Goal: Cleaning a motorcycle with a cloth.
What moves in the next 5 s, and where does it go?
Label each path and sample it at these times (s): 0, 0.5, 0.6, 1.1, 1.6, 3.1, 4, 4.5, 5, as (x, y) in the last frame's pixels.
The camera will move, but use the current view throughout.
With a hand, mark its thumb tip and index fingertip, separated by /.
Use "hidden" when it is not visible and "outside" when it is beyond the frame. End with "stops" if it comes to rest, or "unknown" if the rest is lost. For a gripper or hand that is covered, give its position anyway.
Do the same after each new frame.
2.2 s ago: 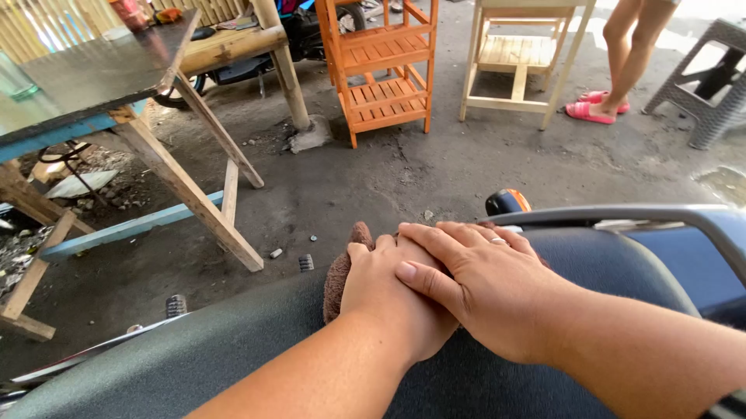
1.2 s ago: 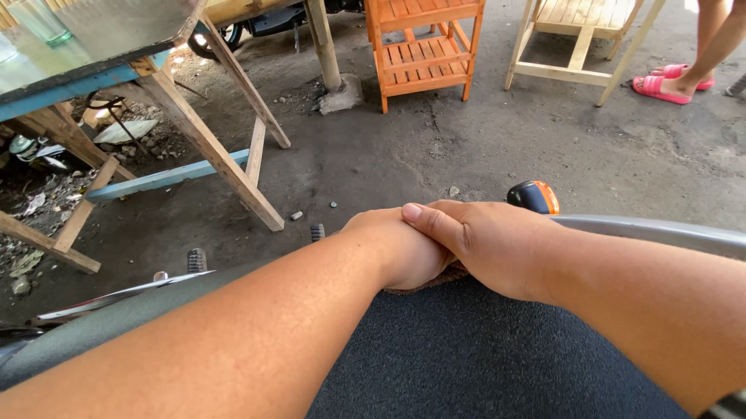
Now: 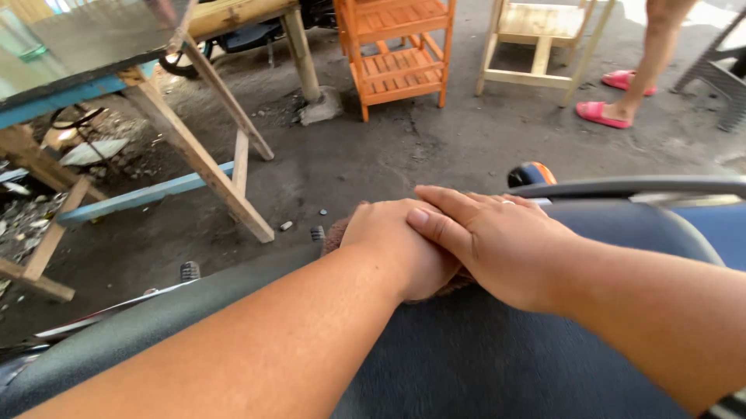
brown cloth: (449, 283) (424, 273) (423, 271) (402, 264) (386, 258) (299, 298) (433, 263) (331, 269) (359, 278)
left hand: (474, 263)/(457, 246) (449, 232)/(461, 231) (445, 231)/(456, 231) (430, 232)/(436, 230) (418, 230)/(428, 229) (314, 271)/(310, 244) (543, 319)/(526, 247) (428, 314)/(399, 247) (348, 238)/(356, 244)
right hand: (413, 217)/(416, 188) (393, 211)/(386, 238) (395, 206)/(387, 234) (390, 205)/(381, 234) (376, 201)/(370, 226) (284, 271)/(311, 239) (497, 303)/(475, 267) (352, 288)/(360, 254) (304, 189)/(311, 189)

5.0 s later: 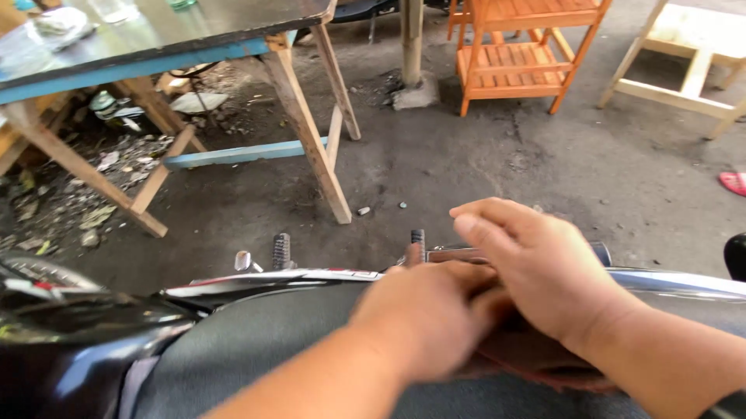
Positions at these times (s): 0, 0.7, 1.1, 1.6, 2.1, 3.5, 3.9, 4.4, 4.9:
brown cloth: (507, 343) (380, 297) (197, 320) (603, 384) outside (575, 382) outside outside outside
left hand: (507, 293)/(499, 291) (368, 280)/(373, 293) (212, 297)/(222, 294) (631, 416)/(574, 308) outside (586, 345)/(577, 350) outside outside outside
right hand: (463, 220)/(459, 214) (422, 347)/(410, 303) (515, 314)/(515, 300) (642, 361)/(617, 287) outside (494, 265)/(483, 289) outside outside outside

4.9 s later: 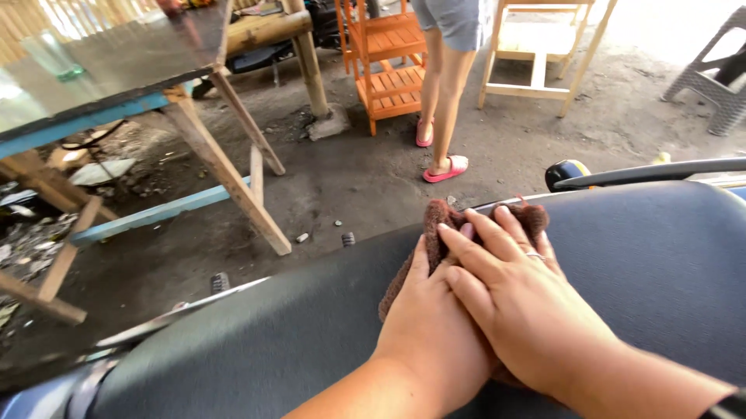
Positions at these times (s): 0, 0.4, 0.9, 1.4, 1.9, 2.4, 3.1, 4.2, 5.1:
brown cloth: (449, 239) (484, 198) (526, 197) (597, 297) (505, 267) (490, 307) (720, 188) (662, 187) (646, 178)
left hand: (504, 320)/(513, 254) (530, 262)/(543, 206) (582, 243)/(571, 224) (589, 241)/(574, 218) (549, 337)/(553, 267) (532, 389)/(533, 320) outside outside (724, 258)/(704, 202)
right hand: (467, 299)/(449, 273) (512, 226)/(493, 190) (557, 192)/(537, 195) (548, 194)/(526, 194) (524, 302)/(509, 253) (515, 361)/(495, 307) outside/(734, 170) (691, 198)/(664, 160) (683, 186)/(650, 179)

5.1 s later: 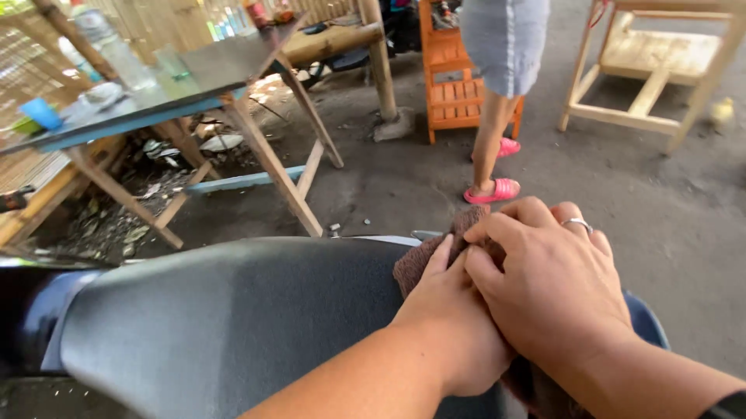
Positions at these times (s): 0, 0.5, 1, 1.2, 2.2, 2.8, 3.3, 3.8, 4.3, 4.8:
brown cloth: (464, 242) (449, 333) (447, 328) (456, 334) (450, 344) (448, 344) (447, 347) (445, 353) (445, 347) (454, 314)
right hand: (478, 256)/(476, 244) (464, 324)/(440, 302) (457, 300)/(446, 282) (462, 296)/(452, 290) (464, 311)/(476, 313) (461, 314)/(480, 319) (462, 312)/(472, 316) (458, 320)/(473, 323) (463, 321)/(472, 317) (472, 308)/(457, 291)

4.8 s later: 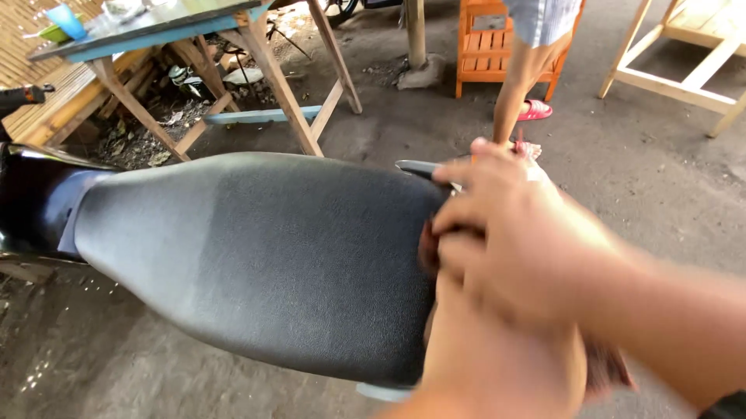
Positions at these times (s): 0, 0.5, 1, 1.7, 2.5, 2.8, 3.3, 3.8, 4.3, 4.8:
brown cloth: (436, 256) (446, 285) (461, 244) (577, 268) (610, 266) (624, 252) (588, 256) (577, 274) (577, 253) (573, 269)
left hand: (554, 320)/(535, 278) (498, 317)/(498, 258) (437, 257)/(417, 190) (470, 235)/(472, 208) (548, 225)/(537, 263) (554, 217)/(539, 252) (533, 211)/(524, 238) (522, 194)/(513, 229) (518, 205)/(509, 236) (524, 198)/(516, 230)
right hand: (454, 249)/(442, 233) (433, 335)/(430, 299) (462, 292)/(471, 214) (591, 253)/(572, 238) (633, 336)/(582, 267) (615, 319)/(578, 243) (594, 343)/(552, 264) (608, 362)/(568, 302) (589, 313)/(546, 263) (592, 320)/(547, 261)

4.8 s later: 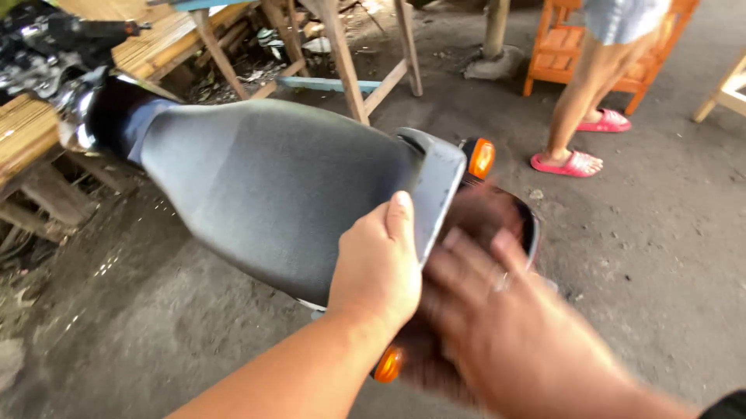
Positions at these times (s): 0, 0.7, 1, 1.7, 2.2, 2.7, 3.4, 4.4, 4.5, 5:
brown cloth: (460, 274) (471, 253) (474, 253) (474, 256) (472, 262) (519, 344) (530, 268) (676, 375) (706, 376) (577, 262)
left hand: (403, 191)/(413, 223) (396, 182)/(407, 214) (396, 181)/(407, 218) (392, 184)/(404, 218) (400, 182)/(406, 216) (409, 186)/(408, 218) (460, 178)/(436, 212) (439, 190)/(423, 244) (433, 187)/(424, 242) (441, 197)/(423, 233)
right hand: (464, 325)/(436, 258) (444, 285)/(429, 212) (445, 293)/(426, 212) (443, 300)/(416, 221) (458, 306)/(418, 234) (560, 360)/(539, 370) (560, 309)/(531, 277) (695, 373)/(645, 377) (708, 362)/(641, 350) (596, 267)/(569, 241)

